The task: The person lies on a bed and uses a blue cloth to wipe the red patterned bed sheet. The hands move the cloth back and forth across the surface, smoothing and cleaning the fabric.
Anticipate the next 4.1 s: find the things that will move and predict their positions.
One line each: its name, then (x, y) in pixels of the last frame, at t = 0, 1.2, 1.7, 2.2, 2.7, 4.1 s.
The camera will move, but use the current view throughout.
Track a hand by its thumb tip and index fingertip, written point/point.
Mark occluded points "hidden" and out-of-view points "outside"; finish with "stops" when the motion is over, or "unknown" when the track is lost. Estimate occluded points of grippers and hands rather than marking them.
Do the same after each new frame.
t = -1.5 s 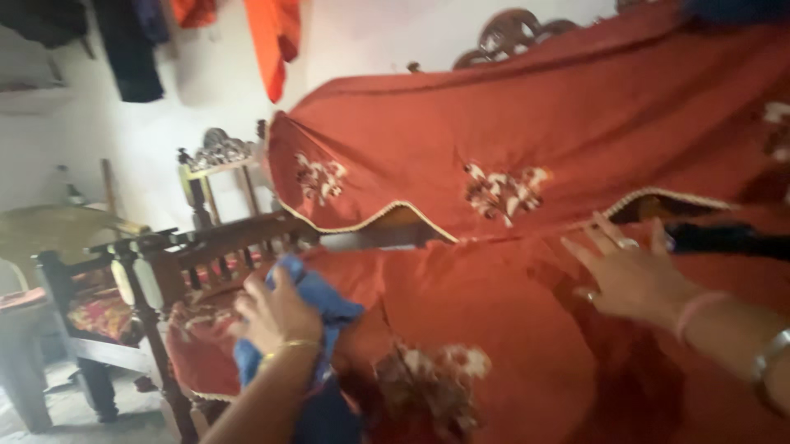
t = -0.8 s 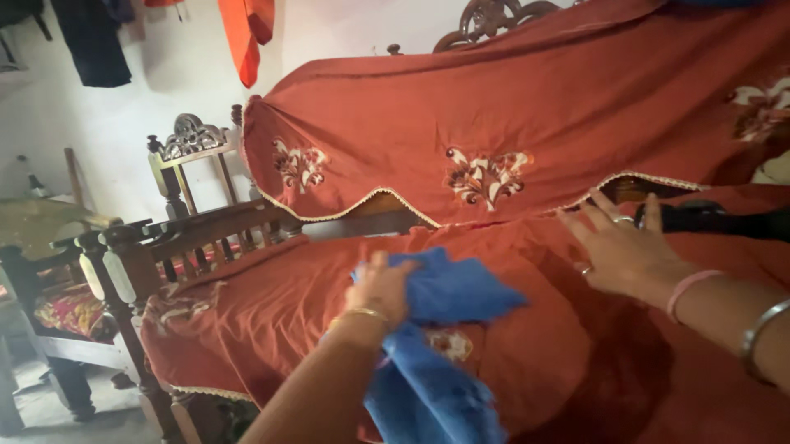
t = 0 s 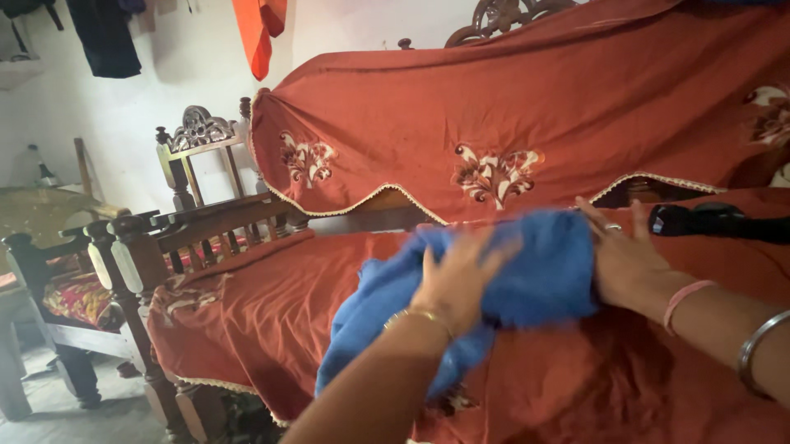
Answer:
blue cloth: (457, 284) (415, 233) (422, 286) (415, 261) (482, 260) (443, 277)
left hand: (470, 296)/(511, 236) (433, 255)/(441, 180) (401, 298)/(426, 268) (378, 233)/(359, 194) (524, 285)/(524, 244) (444, 289)/(470, 264)
right hand: (588, 273)/(561, 222) (575, 295)/(555, 229) (575, 297)/(562, 242) (538, 280)/(551, 240) (531, 280)/(545, 261) (550, 284)/(553, 263)

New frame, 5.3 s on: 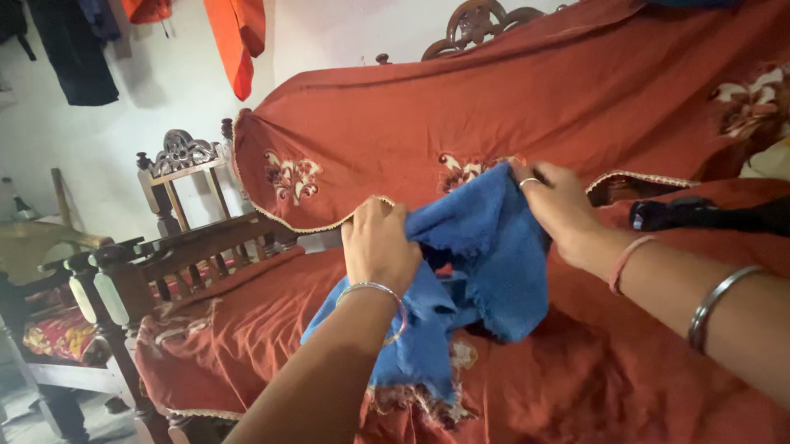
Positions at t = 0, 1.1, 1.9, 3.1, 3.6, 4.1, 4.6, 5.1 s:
blue cloth: (454, 271) (442, 187) (447, 303) (465, 315) (444, 295) (436, 294) (409, 281) (318, 288)
left hand: (412, 243)/(407, 209) (465, 160)/(401, 113) (524, 300)/(506, 256) (576, 327)/(542, 266) (532, 287)/(524, 240) (501, 270)/(501, 242) (462, 270)/(459, 231) (328, 284)/(323, 269)
right hand: (518, 169)/(514, 190) (597, 163)/(590, 173) (592, 289)/(593, 278) (591, 299)/(571, 279) (559, 287)/(550, 267) (537, 274)/(539, 257) (522, 264)/(524, 247) (519, 265)/(521, 249)

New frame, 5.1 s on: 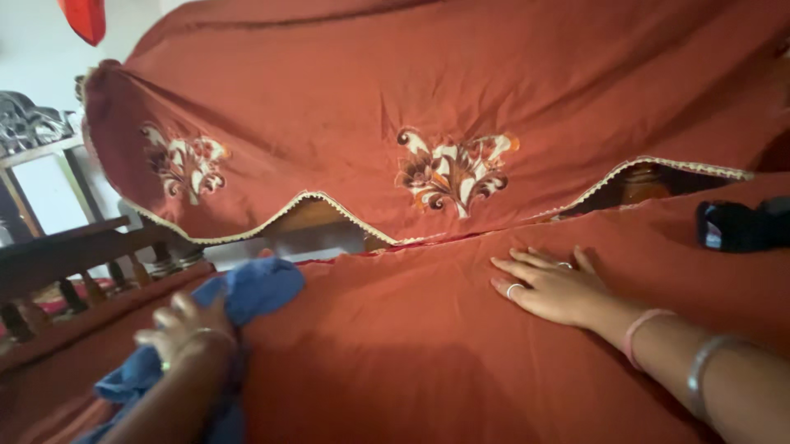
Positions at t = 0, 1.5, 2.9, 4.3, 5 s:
blue cloth: (204, 327) (277, 334) (143, 354) (234, 326) (233, 324)
left hand: (220, 320)/(214, 295) (301, 341)/(309, 288) (152, 353)/(166, 314) (235, 326)/(241, 289) (249, 337)/(240, 281)
right hand: (501, 289)/(500, 261) (402, 326)/(410, 292) (406, 326)/(413, 297) (410, 329)/(420, 299) (545, 313)/(563, 277)

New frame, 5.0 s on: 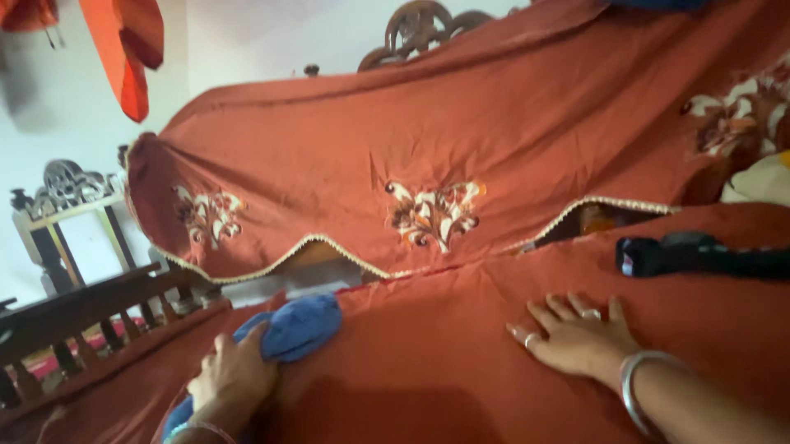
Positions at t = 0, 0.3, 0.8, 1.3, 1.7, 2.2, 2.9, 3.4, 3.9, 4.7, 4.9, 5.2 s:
blue cloth: (259, 352) (393, 298) (411, 322) (301, 340) (274, 362) (356, 329) (380, 321) (364, 308) (352, 303) (332, 355) (322, 367) (305, 394)
left hand: (272, 363)/(264, 316) (414, 296)/(407, 245) (421, 314)/(424, 289) (294, 347)/(297, 321) (266, 375)/(276, 336) (363, 341)/(367, 283) (396, 311)/(394, 295) (370, 299)/(369, 290) (366, 294)/(361, 285) (358, 323)/(359, 299) (347, 337)/(350, 305) (332, 366)/(339, 326)
right hand: (518, 334)/(535, 302) (519, 335)/(536, 302) (520, 343)/(538, 311) (523, 333)/(540, 300) (515, 330)/(523, 303) (510, 357)/(516, 315) (477, 320)/(499, 290) (471, 310)/(489, 282) (467, 304)/(485, 277) (505, 333)/(492, 312) (495, 336)/(498, 308) (519, 361)/(503, 333)

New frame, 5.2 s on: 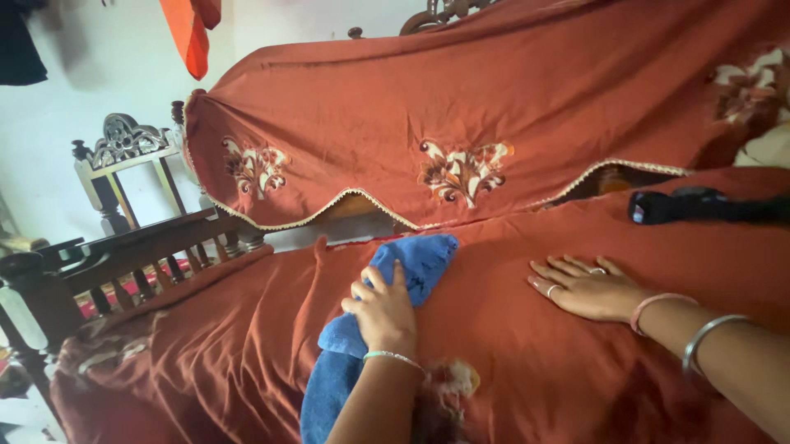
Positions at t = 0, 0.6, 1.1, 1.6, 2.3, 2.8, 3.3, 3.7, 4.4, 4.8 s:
blue cloth: (368, 314) (366, 342) (370, 344) (488, 355) (348, 381) (506, 353) (371, 386) (396, 357) (404, 371) (362, 371)
left hand: (389, 293)/(393, 263) (364, 351)/(372, 300) (376, 366)/(366, 299) (505, 378)/(534, 297) (335, 371)/(286, 323) (488, 376)/(514, 295) (343, 363)/(317, 304) (390, 342)/(361, 281) (388, 363)/(364, 299) (336, 336)/(293, 325)
right hand: (545, 292)/(531, 273) (561, 314)/(554, 282) (554, 312)/(561, 279) (553, 334)/(552, 290) (540, 340)/(548, 289) (560, 352)/(553, 323) (541, 347)/(550, 290) (538, 344)/(551, 290) (542, 352)/(549, 294) (536, 345)/(552, 290)

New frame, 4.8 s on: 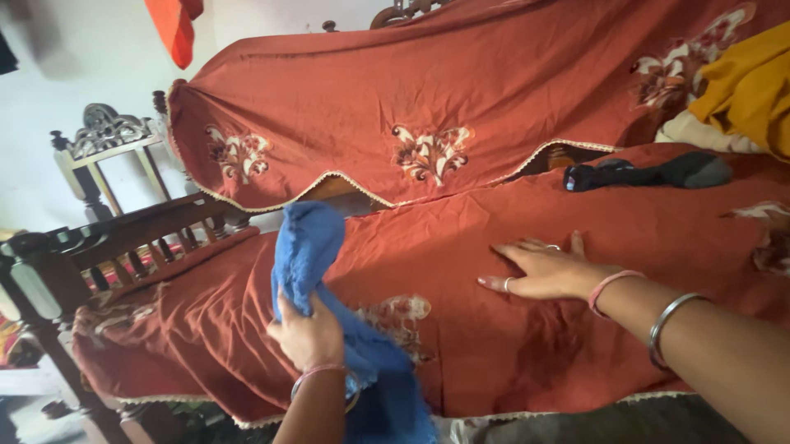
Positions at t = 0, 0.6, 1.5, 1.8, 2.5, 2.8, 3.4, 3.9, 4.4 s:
blue cloth: (339, 321) (431, 289) (502, 295) (503, 301) (501, 298) (504, 306) (519, 292) (502, 283) (497, 310)
left hand: (315, 291)/(276, 283) (507, 317)/(473, 259) (521, 267)/(448, 189) (481, 251)/(452, 225) (432, 257)/(424, 247) (416, 237)/(424, 248) (503, 244)/(490, 185) (499, 226)/(495, 187) (518, 271)/(512, 238)
right hand: (483, 286)/(498, 246) (471, 261)/(490, 226) (513, 186)/(505, 166) (525, 170)/(519, 145) (528, 181)/(515, 163) (505, 187)/(495, 161) (533, 197)/(520, 191) (532, 267)/(531, 239) (541, 278)/(541, 242)

